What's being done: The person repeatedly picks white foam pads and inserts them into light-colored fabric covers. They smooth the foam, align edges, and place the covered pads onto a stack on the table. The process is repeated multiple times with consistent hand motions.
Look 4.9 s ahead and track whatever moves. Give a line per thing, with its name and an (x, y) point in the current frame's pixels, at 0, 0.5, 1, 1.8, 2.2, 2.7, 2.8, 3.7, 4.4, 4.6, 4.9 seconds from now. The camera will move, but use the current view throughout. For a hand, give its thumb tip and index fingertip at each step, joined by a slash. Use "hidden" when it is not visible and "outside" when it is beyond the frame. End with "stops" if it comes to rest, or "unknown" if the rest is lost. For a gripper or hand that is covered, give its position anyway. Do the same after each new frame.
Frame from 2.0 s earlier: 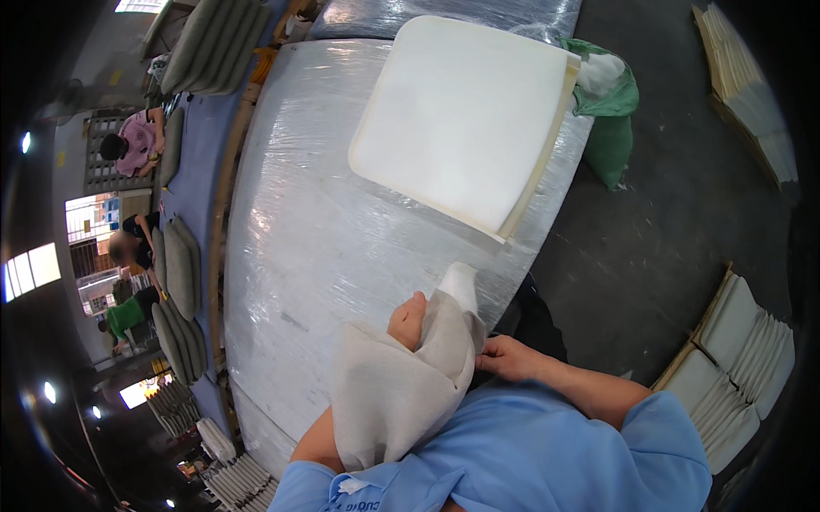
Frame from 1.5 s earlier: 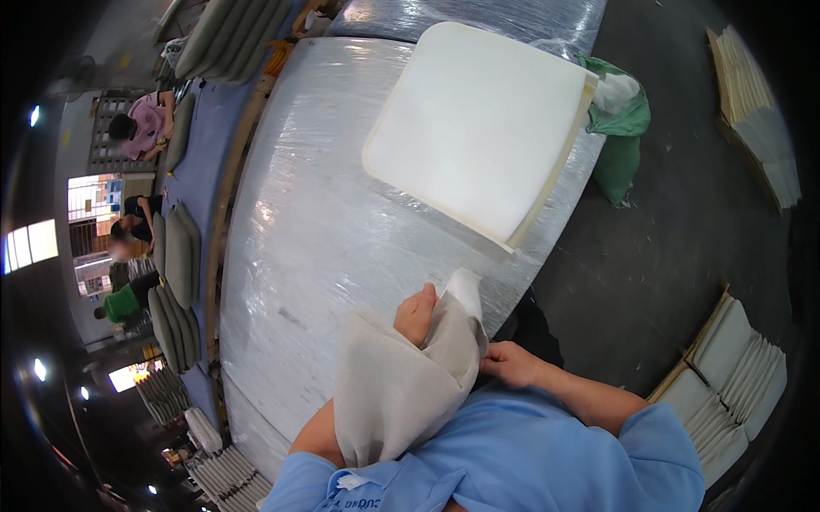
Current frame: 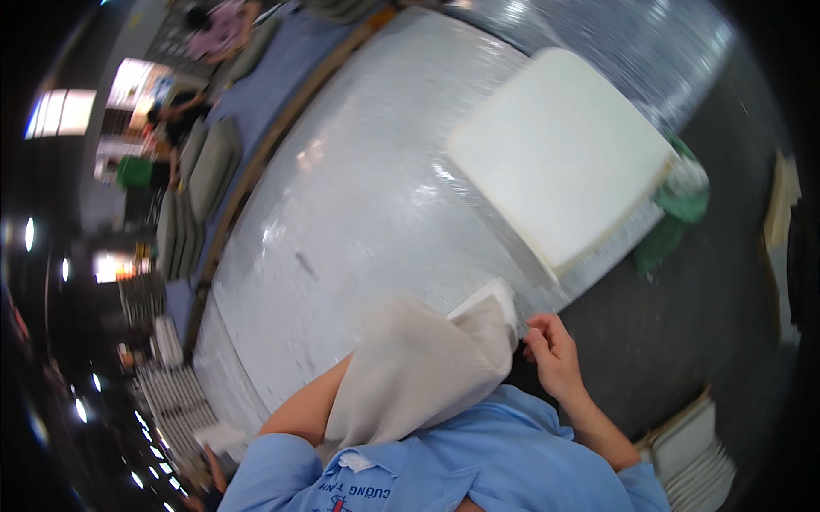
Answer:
light grey fabric cover: (420, 367) (461, 380) (333, 461) (335, 483) (393, 388) (373, 415) (371, 417) (359, 419) (365, 418) (367, 411) (375, 395)
white foam pad: (493, 298) (416, 343) (315, 447) (339, 478) (387, 399) (370, 417) (368, 418) (366, 418) (365, 418) (369, 414) (377, 402)
left hand: (439, 332)/(436, 342) (408, 352)/(415, 350) (350, 501)/(341, 493) outside (367, 486)/(360, 476) (372, 419)/(377, 416) (368, 419)/(373, 416) (369, 423)/(375, 419) (366, 413)/(374, 407) (366, 411)/(373, 405) (377, 403)/(385, 399)
right hand: (524, 341)/(526, 323) (524, 345)/(521, 328) (383, 307)/(382, 294) (269, 390)/(285, 382) (356, 387)/(376, 379) (334, 398)/(352, 393) (335, 402)/(352, 396) (333, 399)/(347, 395) (334, 412)/(340, 402) (348, 407)/(349, 395) (366, 398)/(364, 385)

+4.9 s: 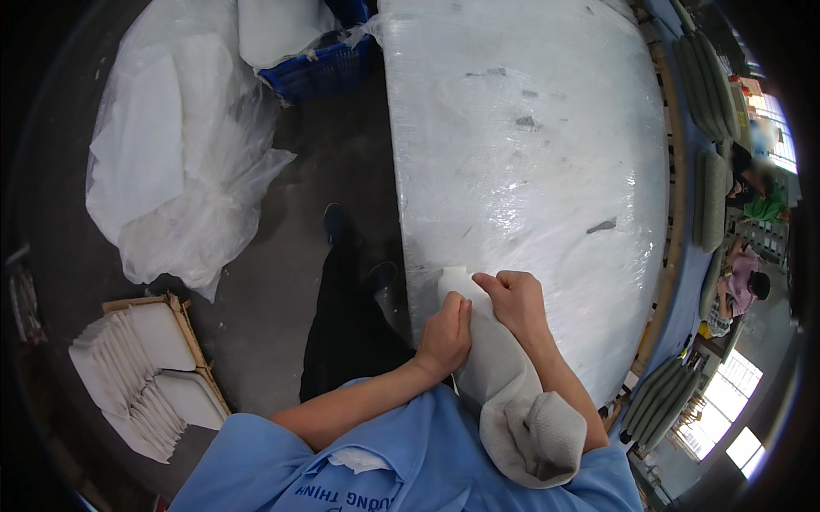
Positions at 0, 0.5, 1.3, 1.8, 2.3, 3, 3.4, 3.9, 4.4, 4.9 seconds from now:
light grey fabric cover: (510, 390) (522, 387) (510, 385) (493, 380) (496, 375) (488, 366) (540, 492) outside (500, 442) (482, 420)
white foam pad: (461, 284) (463, 279) (467, 287) (463, 279) (452, 293) hidden hidden outside (463, 450) (460, 436)
left hand: (468, 301)/(463, 307) (465, 290)/(461, 297) (446, 296)/(450, 302) (455, 294)/(463, 299) (445, 328)/(454, 327) (418, 307)/(425, 314) (585, 477)/(624, 456) outside (481, 433)/(471, 420) (474, 438)/(470, 433)
right hand: (478, 275)/(502, 304) (486, 263)/(500, 293) (511, 316)/(488, 334) (502, 332)/(486, 333) (501, 357)/(483, 355) (532, 390)/(502, 378) (540, 480)/(549, 466) outside (449, 475)/(450, 468) (439, 435)/(445, 418)

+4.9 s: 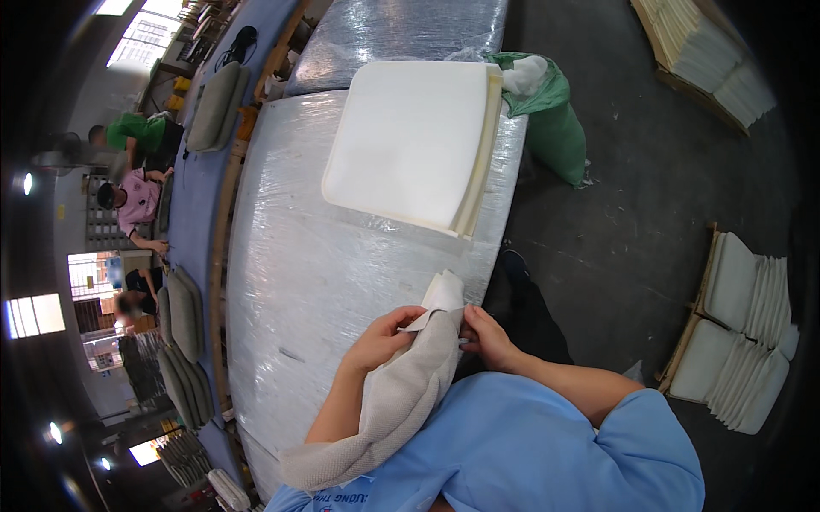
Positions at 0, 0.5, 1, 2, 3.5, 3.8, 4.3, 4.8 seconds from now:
light grey fabric cover: (397, 397) (410, 394) (423, 382) (440, 384) (466, 376) (469, 386) (435, 374) (392, 381)
white foam pad: (443, 292) (451, 293) (448, 288) (444, 282) (409, 333) (405, 349) (384, 392) (418, 433)
left hand: (419, 327)/(426, 319) (438, 284)/(440, 289) (448, 252)/(443, 260) (424, 269)/(429, 284) (400, 350)/(409, 358) (393, 377)/(404, 383) (377, 464)/(385, 446) (408, 453)/(404, 447)
right hand: (468, 304)/(455, 314) (477, 280)/(456, 297) (468, 268)/(466, 289) (464, 270)/(464, 289) (420, 317)/(441, 303) (423, 314)/(443, 300) (418, 318)/(439, 304) (385, 371)/(404, 362)

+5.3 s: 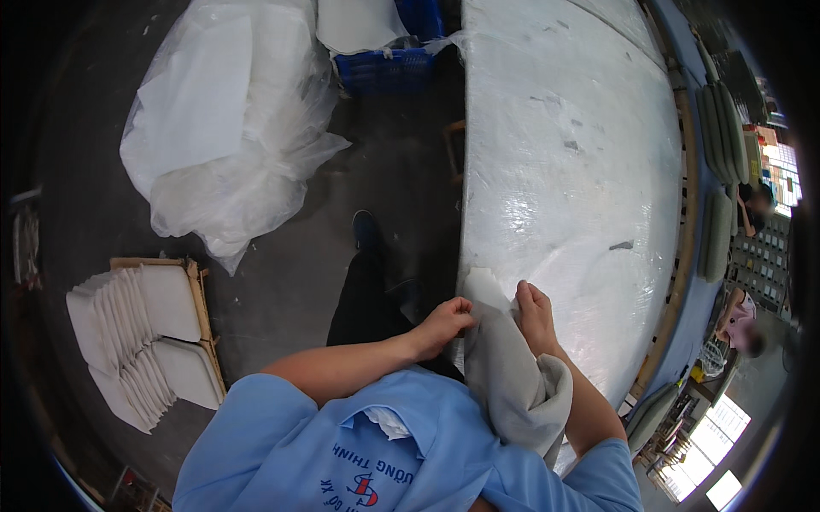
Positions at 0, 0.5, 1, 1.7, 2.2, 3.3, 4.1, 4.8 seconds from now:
light grey fabric cover: (515, 384) (520, 379) (513, 370) (513, 380) (508, 380) (511, 331) (537, 380) (528, 370)
white foam pad: (484, 287) (494, 283) (480, 279) (475, 278) (483, 274) (482, 267) (498, 276) (488, 272)
left hand: (478, 317)/(478, 310) (484, 271)/(480, 279) (472, 266)/(467, 272) (463, 263)/(461, 268) (462, 257)/(459, 264) (461, 257)/(460, 264) (527, 338)/(532, 277) (504, 299)/(504, 265)
right hand: (521, 282)/(509, 300) (504, 267)/(506, 296) (488, 261)/(497, 282) (482, 259)/(490, 280) (507, 286)/(507, 285) (509, 460)/(506, 445) (607, 307)/(548, 238) (595, 294)/(544, 232)

